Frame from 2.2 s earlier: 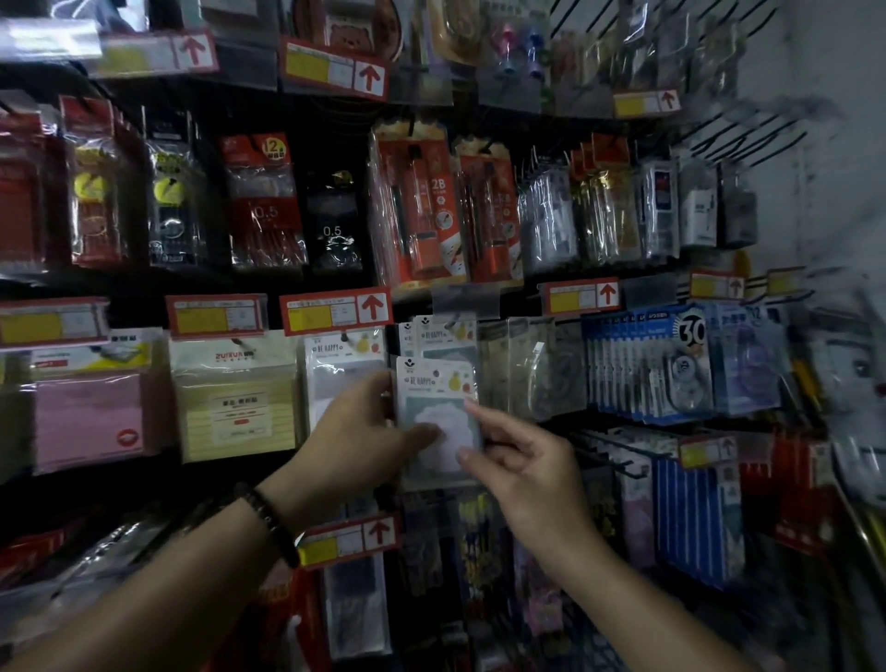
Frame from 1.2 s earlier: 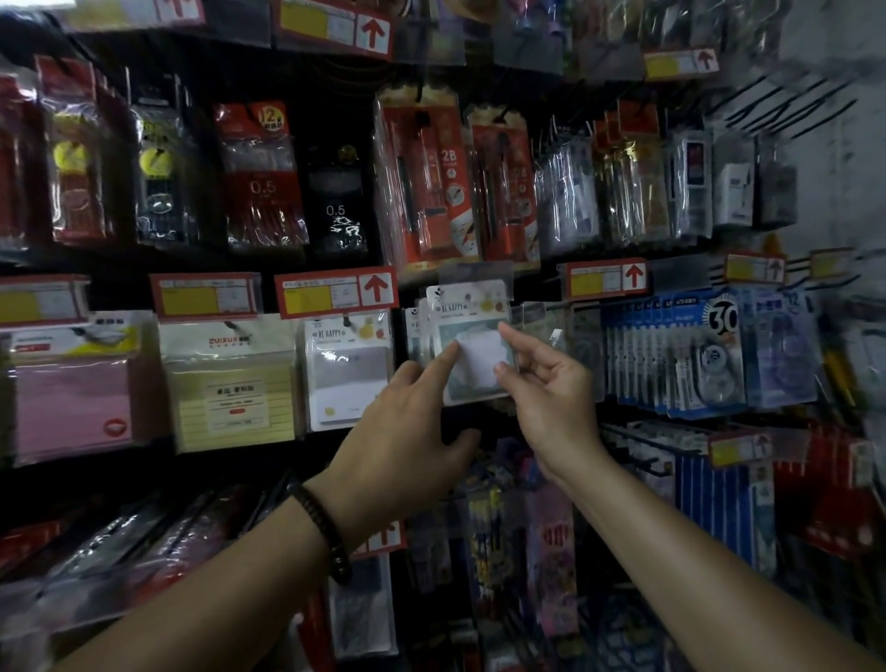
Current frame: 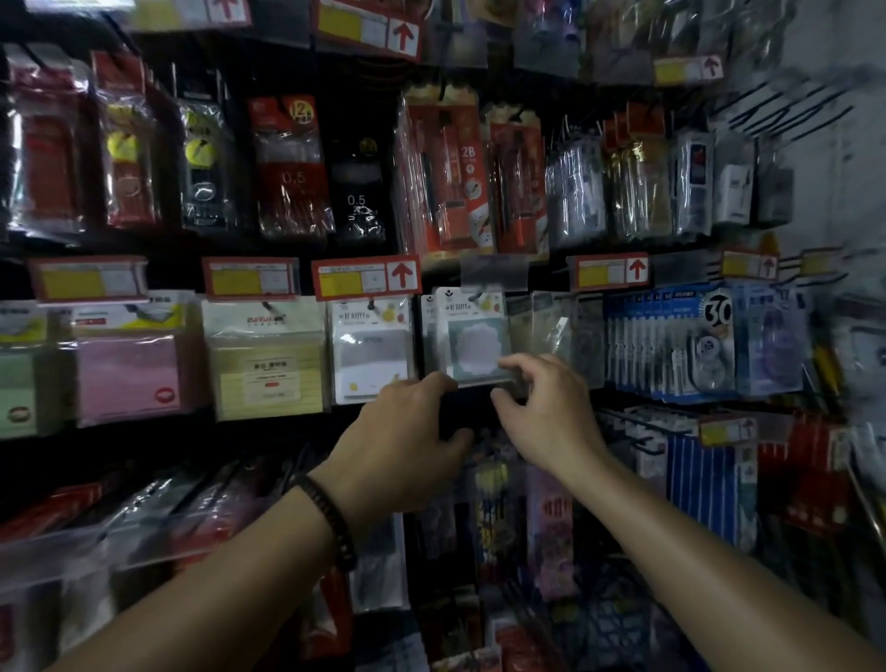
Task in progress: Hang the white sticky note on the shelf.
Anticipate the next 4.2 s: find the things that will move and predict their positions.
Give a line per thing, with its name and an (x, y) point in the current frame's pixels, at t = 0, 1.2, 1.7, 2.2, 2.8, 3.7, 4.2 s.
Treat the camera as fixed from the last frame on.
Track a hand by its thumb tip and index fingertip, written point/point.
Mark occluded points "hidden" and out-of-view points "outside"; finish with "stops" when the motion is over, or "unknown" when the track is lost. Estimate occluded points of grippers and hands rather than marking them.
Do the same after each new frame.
left hand: (473, 421)/(463, 375) outside outside outside outside outside outside
right hand: (495, 385)/(496, 360) outside unknown

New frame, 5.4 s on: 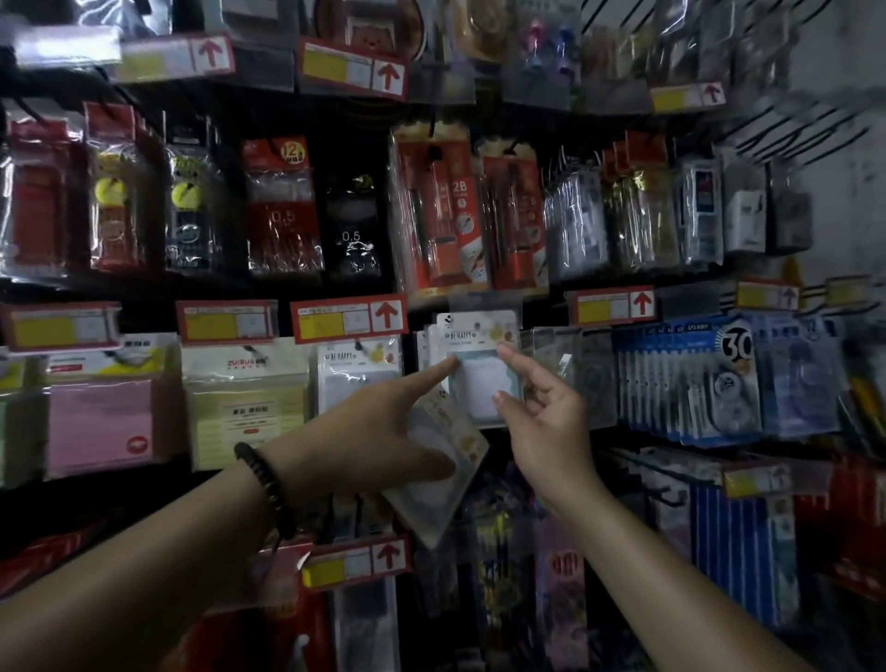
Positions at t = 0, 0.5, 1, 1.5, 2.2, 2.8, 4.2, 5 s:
white sticky note pack with teal border: (436, 467) (432, 469) (440, 454) (487, 391) (481, 368) (478, 370) (460, 373) (446, 372)
left hand: (454, 463)/(461, 343) (444, 465)/(439, 366) (433, 437)/(414, 347) (463, 437)/(466, 362) (468, 420)/(459, 350) (479, 411)/(465, 344) (394, 490)/(396, 413) (386, 493)/(383, 412)
right hand: (496, 393)/(498, 344) (495, 392)/(493, 349) (493, 409)/(501, 372) (520, 417)/(526, 377) (516, 387)/(513, 352) (508, 389)/(509, 350) (418, 412)/(440, 364) (427, 416)/(428, 362)

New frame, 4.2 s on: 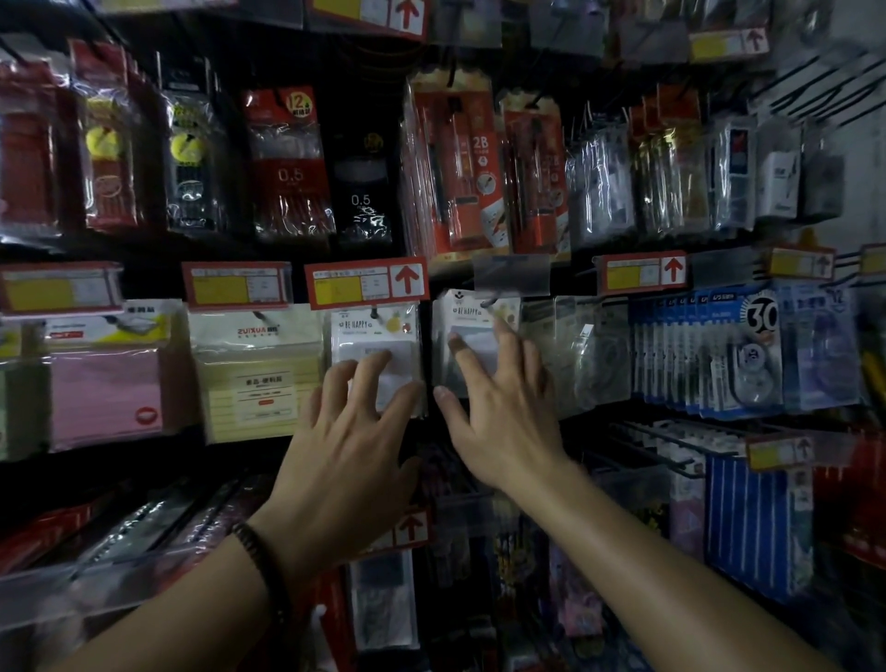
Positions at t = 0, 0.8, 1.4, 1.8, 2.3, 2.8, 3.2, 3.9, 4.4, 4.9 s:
yellow sticky note pack: (257, 374) (257, 374) (257, 374) (257, 374) (257, 374) (264, 371) (276, 365) stops
pink sticky note pack: (109, 377) (109, 377) (109, 377) (109, 377) (109, 377) (109, 377) (109, 377) (109, 377) (110, 372) (148, 363)
left hand: (415, 462)/(415, 384) (406, 465)/(402, 383) (348, 478)/(346, 388) (311, 486)/(306, 386) (284, 495)/(280, 392) (251, 473)/(228, 357) (263, 444)/(254, 372) (231, 451)/(236, 398) (109, 485)/(96, 375) (150, 449)/(152, 376)
right hand: (438, 383)/(459, 334) (444, 388)/(444, 333) (362, 419)/(356, 352) (348, 395)/(351, 353) (354, 398)/(356, 362) (261, 446)/(261, 362) (256, 422)/(267, 359) (253, 431)/(261, 372) (128, 460)/(133, 377) (153, 422)/(174, 374)

